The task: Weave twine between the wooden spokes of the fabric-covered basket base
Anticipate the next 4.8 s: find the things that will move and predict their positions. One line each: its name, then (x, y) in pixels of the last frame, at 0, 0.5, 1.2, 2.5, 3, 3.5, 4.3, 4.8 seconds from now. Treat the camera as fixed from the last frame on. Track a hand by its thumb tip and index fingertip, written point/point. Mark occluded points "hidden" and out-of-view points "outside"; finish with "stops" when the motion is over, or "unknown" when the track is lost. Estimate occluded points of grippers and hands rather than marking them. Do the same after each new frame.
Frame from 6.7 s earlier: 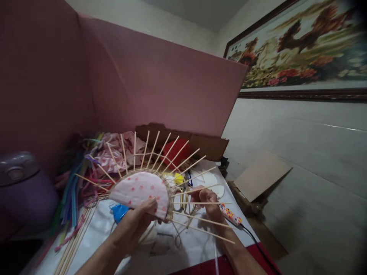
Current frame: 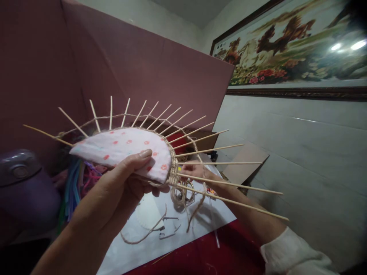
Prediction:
fabric-covered basket base with wooden spokes: (123, 154) (124, 152) (124, 153) (124, 151) (124, 151) (123, 151) (147, 149) (157, 156)
jute twine strand: (194, 205) (201, 182) (203, 174) (202, 205) (203, 200) (197, 203) (177, 208) (172, 209)
left hand: (153, 152)/(157, 161) (153, 153)/(157, 153) (149, 153)/(156, 153) (149, 153)/(158, 153) (150, 154)/(157, 154) (151, 152)/(155, 159) (168, 154)/(169, 160) (177, 163)/(181, 179)
right hand: (179, 171)/(184, 175) (177, 124)/(177, 127) (183, 105)/(186, 108) (177, 154)/(179, 156) (174, 128)/(177, 130) (176, 147)/(180, 148) (195, 188)/(186, 176) (183, 174)/(178, 182)

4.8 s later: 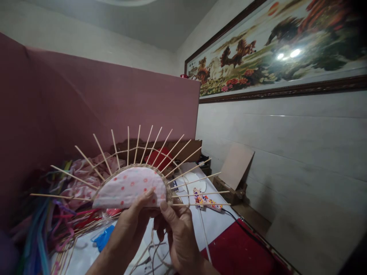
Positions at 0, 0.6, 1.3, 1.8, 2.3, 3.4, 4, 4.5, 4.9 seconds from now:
fabric-covered basket base with wooden spokes: (131, 188) (122, 189) (122, 190) (124, 190) (118, 187) (121, 188) (114, 187) (108, 186) (112, 185)
jute twine strand: (158, 248) (174, 219) (177, 215) (180, 209) (190, 217) (181, 207) (177, 207) (183, 215) (177, 212)
left hand: (156, 190)/(161, 209) (154, 190)/(161, 189) (152, 191)/(160, 189) (155, 191)/(166, 191) (151, 188)/(158, 192) (150, 190)/(165, 190) (146, 190)/(164, 185) (146, 188)/(162, 186) (148, 189)/(163, 189)
right hand: (162, 202)/(159, 212) (184, 228)/(174, 222) (182, 208)/(181, 215) (184, 194)/(184, 198) (192, 196)/(193, 195) (179, 188)/(180, 188) (167, 192)/(170, 191) (188, 184)/(189, 188) (173, 203)/(172, 185)

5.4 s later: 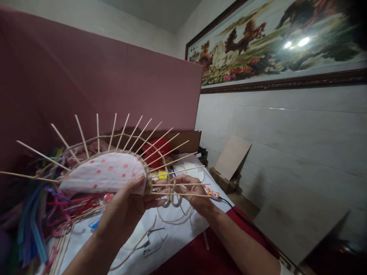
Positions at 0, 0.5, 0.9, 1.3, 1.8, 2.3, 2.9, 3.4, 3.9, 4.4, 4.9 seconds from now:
floral hot glue gun: (210, 192) (210, 192) (202, 187) (202, 184) (203, 185) (204, 186) (182, 185) (188, 183) (193, 183) (191, 184) (186, 186)
jute twine strand: (174, 197) (177, 215) stops
right hand: (173, 187)/(172, 184) (205, 182)/(202, 180) (203, 198)/(200, 186) (205, 193)/(202, 185) unknown

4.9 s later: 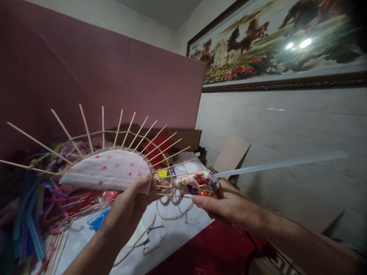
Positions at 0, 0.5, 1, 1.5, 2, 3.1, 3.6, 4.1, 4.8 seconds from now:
fabric-covered basket base with wooden spokes: (108, 170) (107, 170) (107, 171) (106, 171) (106, 171) (105, 172) (91, 167) (71, 164) (79, 165)
floral hot glue gun: (197, 184) (197, 184) (197, 185) (197, 184) (198, 183) (201, 182) (219, 166) (197, 185) hidden
jute twine strand: (175, 214) (175, 214) (175, 214) (175, 214) (175, 214) (175, 214) (175, 214) (175, 214) (169, 189)
left hand: (151, 175)/(164, 178) (151, 175)/(164, 180) (151, 175)/(163, 180) (150, 176)/(163, 179) (150, 176)/(163, 180) (149, 176)/(164, 180) (141, 172)/(153, 173) (132, 170)/(144, 167) (129, 169)/(141, 168)
right hand: (193, 197)/(196, 205) (193, 197)/(187, 199) (193, 198)/(186, 195) (194, 198)/(187, 201) (196, 198)/(193, 203) (197, 197)/(192, 200) (215, 173)/(213, 172) (200, 191)/(197, 182) (179, 187)/(178, 182)

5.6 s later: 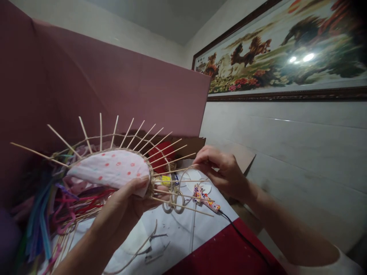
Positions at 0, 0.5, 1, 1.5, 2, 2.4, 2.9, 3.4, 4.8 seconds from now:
jute twine strand: (183, 176) (182, 171) (182, 172) (182, 173) (181, 172) (180, 171) (181, 171) (182, 171) (192, 180)
right hand: (197, 166)/(196, 169) (191, 159)/(191, 163) (190, 157)/(190, 160) (190, 157)/(191, 161) (190, 158)/(190, 162) (190, 160)/(189, 163) (190, 160)/(189, 163) (193, 161)/(193, 164) (204, 180)/(209, 176)

